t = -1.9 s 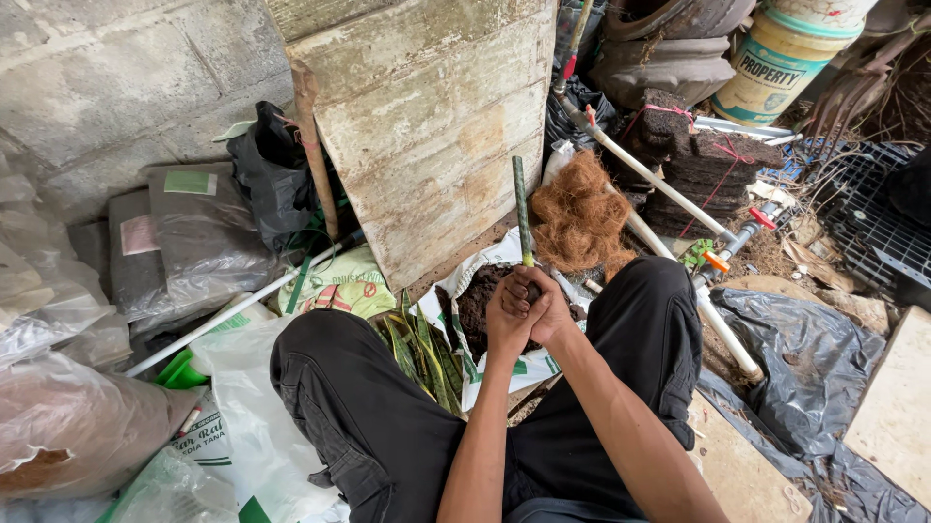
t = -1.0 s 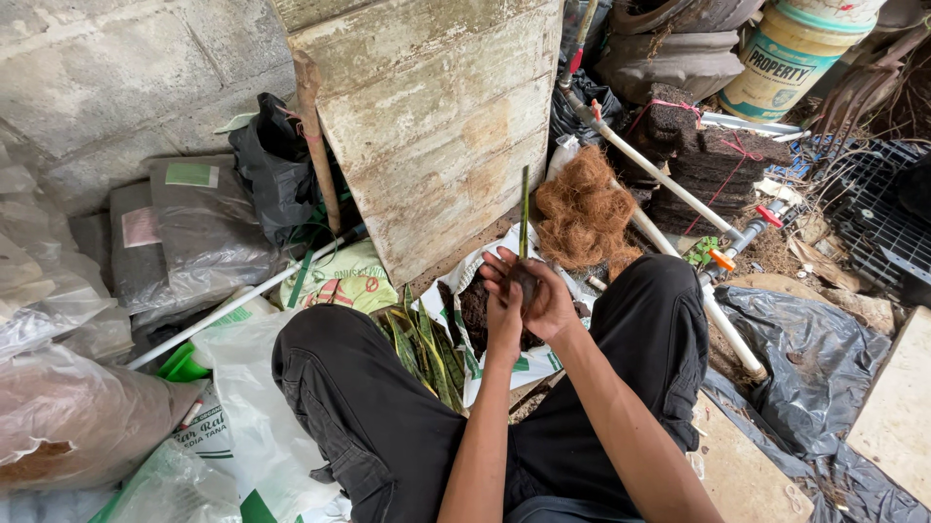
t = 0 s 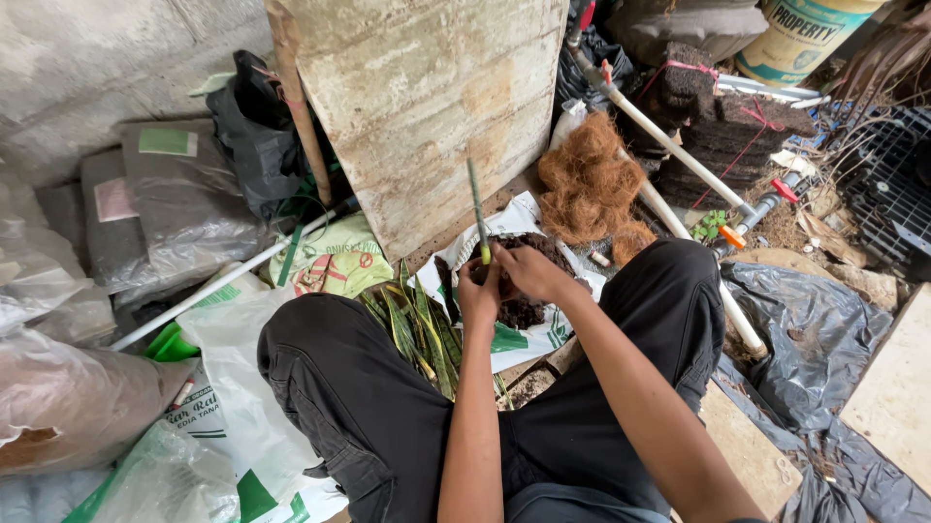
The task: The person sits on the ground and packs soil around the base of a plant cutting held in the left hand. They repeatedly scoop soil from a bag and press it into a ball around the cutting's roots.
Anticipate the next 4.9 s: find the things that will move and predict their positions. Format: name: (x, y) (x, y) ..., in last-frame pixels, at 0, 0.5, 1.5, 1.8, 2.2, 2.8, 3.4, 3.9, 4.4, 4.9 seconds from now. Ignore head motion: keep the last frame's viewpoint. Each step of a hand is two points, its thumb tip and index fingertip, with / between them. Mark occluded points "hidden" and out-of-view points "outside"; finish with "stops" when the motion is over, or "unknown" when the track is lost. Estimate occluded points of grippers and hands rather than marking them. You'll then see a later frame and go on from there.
green plant cutting with soil ball: (486, 257) (461, 262) (462, 263) (477, 257) (486, 251) (488, 247) (477, 255) stops
left hand: (496, 259)/(488, 266) (475, 265)/(467, 267) (476, 268)/(468, 269) (489, 260)/(485, 260) (498, 259)/(493, 255) (488, 258)/(488, 246) (484, 253)/(487, 256) (482, 256)/(469, 256) (497, 254)/(495, 254) (496, 257)/(491, 252)
right hand: (497, 248)/(500, 272) (495, 288)/(509, 284) (508, 268)/(506, 264) (515, 253)/(510, 250) (538, 229)/(536, 226) (533, 236)/(520, 234) (512, 283)/(494, 262) (508, 274)/(495, 255) (506, 270)/(503, 247) (516, 261)/(508, 245)

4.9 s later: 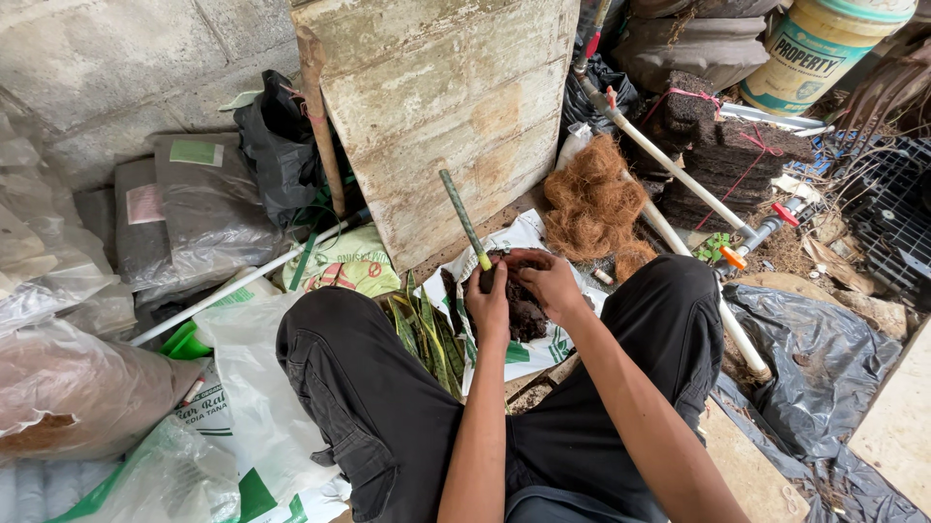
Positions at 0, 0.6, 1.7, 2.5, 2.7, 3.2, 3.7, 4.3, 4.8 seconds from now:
green plant cutting with soil ball: (486, 263) (519, 253) (532, 245) (536, 242) (539, 241) (530, 249) (543, 247) (525, 242) (532, 244)
left hand: (502, 266)/(497, 263) (490, 268)/(492, 248) (519, 270)/(515, 255) (522, 268)/(514, 258) (549, 279)/(524, 255) (542, 276)/(525, 262) (542, 276)/(530, 258) (516, 266)/(521, 253) (523, 266)/(523, 252)
right hand: (521, 272)/(514, 256) (513, 259)/(510, 260) (524, 251)/(510, 254) (531, 242)/(522, 250) (529, 245)/(529, 256) (535, 238)/(521, 252) (525, 251)/(531, 265) (526, 246)/(502, 240) (529, 250)/(513, 247)

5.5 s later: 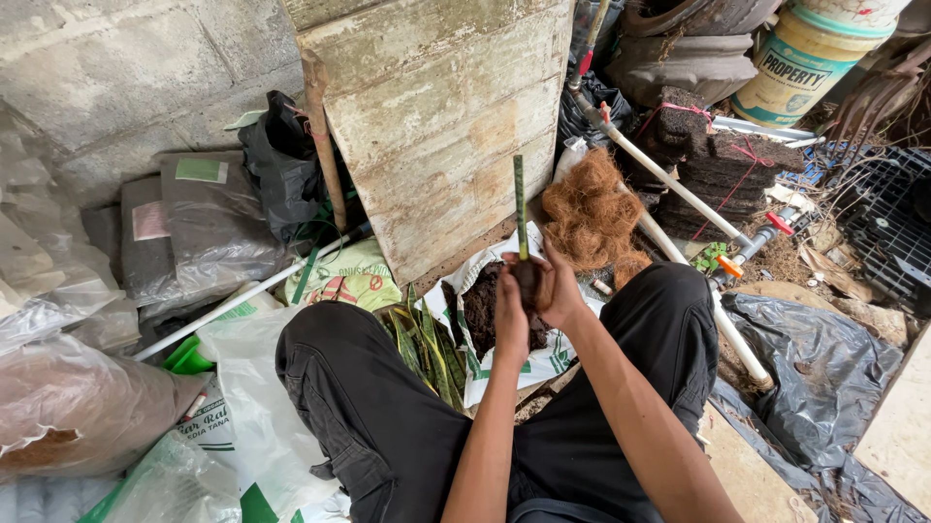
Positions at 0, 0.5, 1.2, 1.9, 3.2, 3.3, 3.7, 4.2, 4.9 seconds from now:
left hand: (506, 279)/(511, 262) (510, 273)/(515, 265) (486, 275)/(508, 264) (492, 277)/(505, 268) (501, 275)/(509, 264) (514, 278)/(515, 266) (509, 275)/(517, 263) (533, 283)/(528, 267) (547, 286)/(532, 277)
right hand: (539, 247)/(514, 261) (526, 256)/(506, 258) (517, 265)/(497, 258) (518, 266)/(503, 261) (524, 256)/(507, 269) (522, 260)/(510, 269) (523, 258)/(515, 268) (521, 258)/(526, 272) (523, 259)/(531, 275)

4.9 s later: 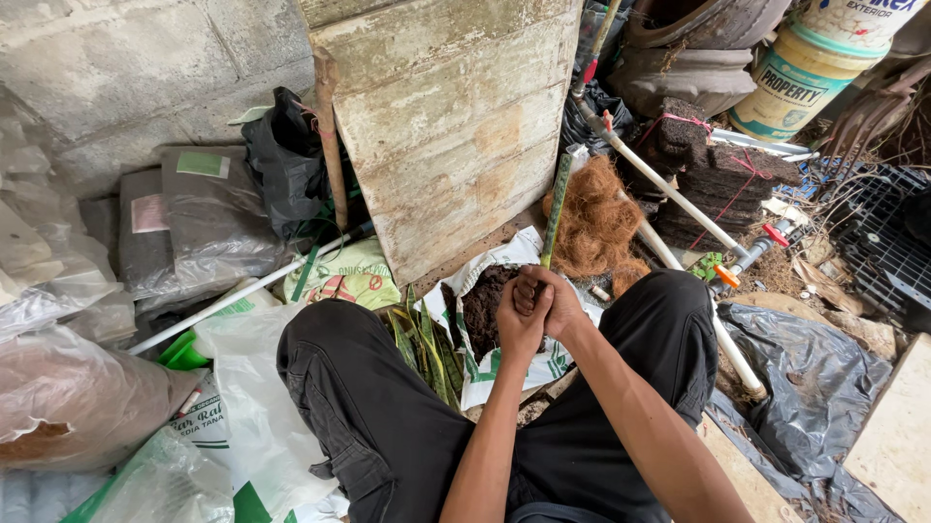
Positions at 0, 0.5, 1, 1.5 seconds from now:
green plant cutting with soil ball: (545, 261) (530, 262) stops
left hand: (550, 291)/(534, 281) (539, 287)/(534, 281) (517, 286)/(526, 274) (532, 283)/(533, 278)
right hand: (526, 264)/(534, 280) (529, 266)/(529, 281) (531, 265)/(509, 263) (531, 264)/(519, 272)

